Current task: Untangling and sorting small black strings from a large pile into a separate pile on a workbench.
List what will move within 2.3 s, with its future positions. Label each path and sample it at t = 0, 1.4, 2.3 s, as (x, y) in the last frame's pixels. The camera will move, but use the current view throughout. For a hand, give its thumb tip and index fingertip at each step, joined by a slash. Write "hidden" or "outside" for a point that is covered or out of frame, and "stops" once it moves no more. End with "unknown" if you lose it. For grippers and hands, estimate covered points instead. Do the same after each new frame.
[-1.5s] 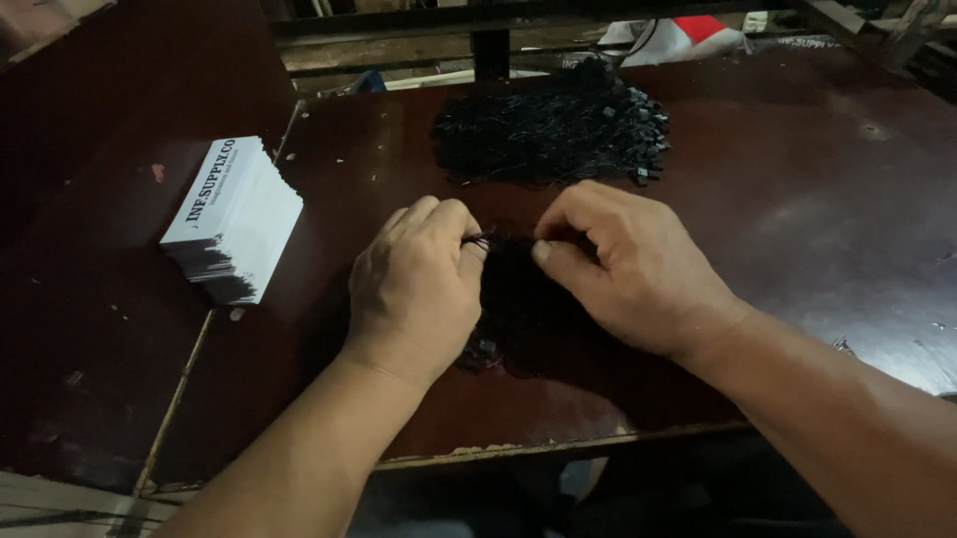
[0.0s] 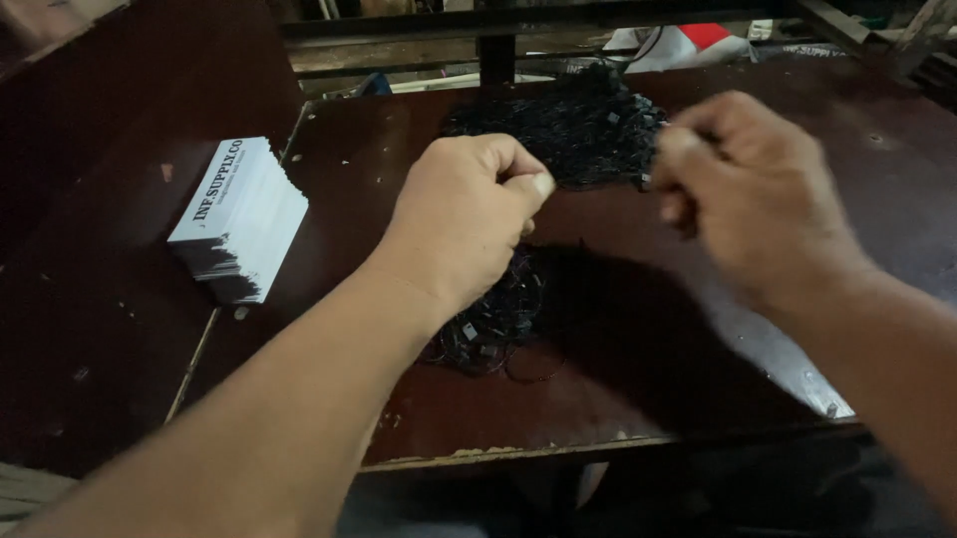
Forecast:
thin black tag string: (606, 167) (624, 158) (569, 160)
left hand: (540, 181)/(546, 214) (529, 155)/(532, 175) (467, 163)/(457, 155)
right hand: (668, 139)/(663, 154) (730, 153)/(728, 158) (685, 148)/(674, 144)

